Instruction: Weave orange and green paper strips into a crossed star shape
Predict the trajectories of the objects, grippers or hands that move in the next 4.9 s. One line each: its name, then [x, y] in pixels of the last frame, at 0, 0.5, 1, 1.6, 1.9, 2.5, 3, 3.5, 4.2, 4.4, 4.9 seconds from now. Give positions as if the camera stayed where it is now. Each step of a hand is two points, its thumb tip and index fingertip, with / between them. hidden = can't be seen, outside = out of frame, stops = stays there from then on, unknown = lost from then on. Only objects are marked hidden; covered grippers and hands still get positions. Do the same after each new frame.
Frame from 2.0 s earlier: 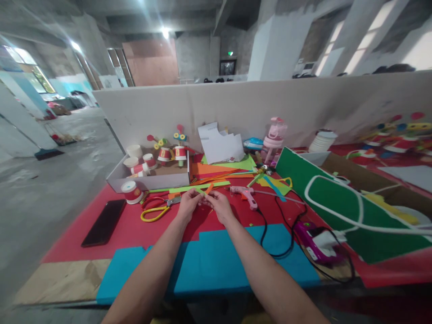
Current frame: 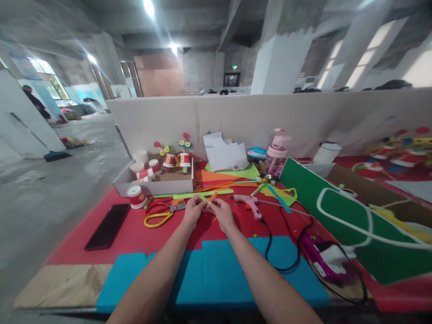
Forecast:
right hand: [207, 201]/[208, 202] [207, 200]/[207, 199] [206, 201]/[208, 201] [209, 199]/[211, 200] [205, 202]/[207, 201] [209, 199]/[213, 196] [209, 199]/[211, 199] [209, 200]/[211, 200] [216, 196]/[218, 197] [210, 201]/[210, 198] [209, 200]/[209, 198]

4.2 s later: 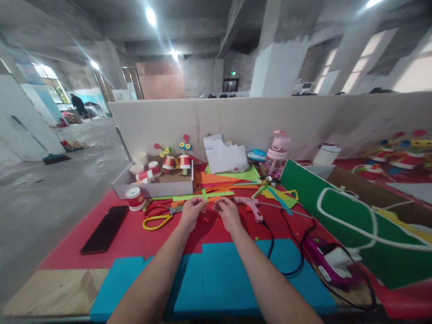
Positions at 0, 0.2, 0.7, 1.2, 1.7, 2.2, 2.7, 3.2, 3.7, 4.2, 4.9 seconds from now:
right hand: [216, 198]/[218, 199] [210, 202]/[210, 200] [209, 202]/[209, 199] [211, 200]/[211, 199] [208, 202]/[209, 200] [208, 204]/[209, 203] [208, 205]/[210, 205] [210, 201]/[213, 202] stops

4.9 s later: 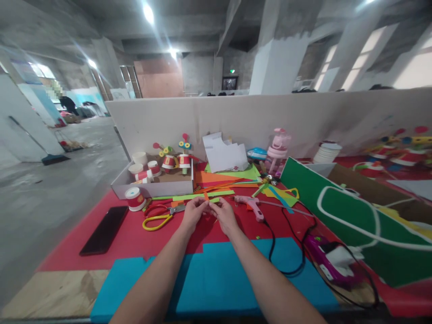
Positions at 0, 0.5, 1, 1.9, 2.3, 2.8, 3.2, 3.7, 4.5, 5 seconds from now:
right hand: [209, 202]/[213, 202] [208, 202]/[212, 203] [209, 201]/[212, 202] [209, 201]/[211, 201] [218, 196]/[216, 199] [209, 202]/[211, 201] [209, 201]/[209, 199] [210, 200]/[210, 198] [208, 203]/[208, 201] [210, 200]/[212, 201]

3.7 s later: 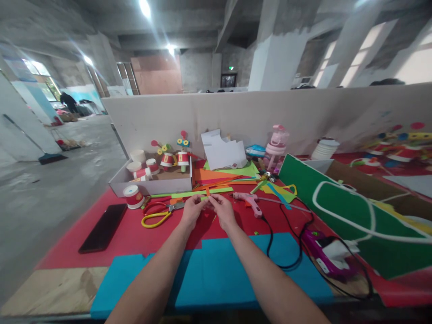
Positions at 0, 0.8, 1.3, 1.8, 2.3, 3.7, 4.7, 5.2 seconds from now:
left hand: [209, 199]/[207, 198] [207, 198]/[204, 201] [201, 195]/[200, 197] [208, 199]/[206, 197] stops

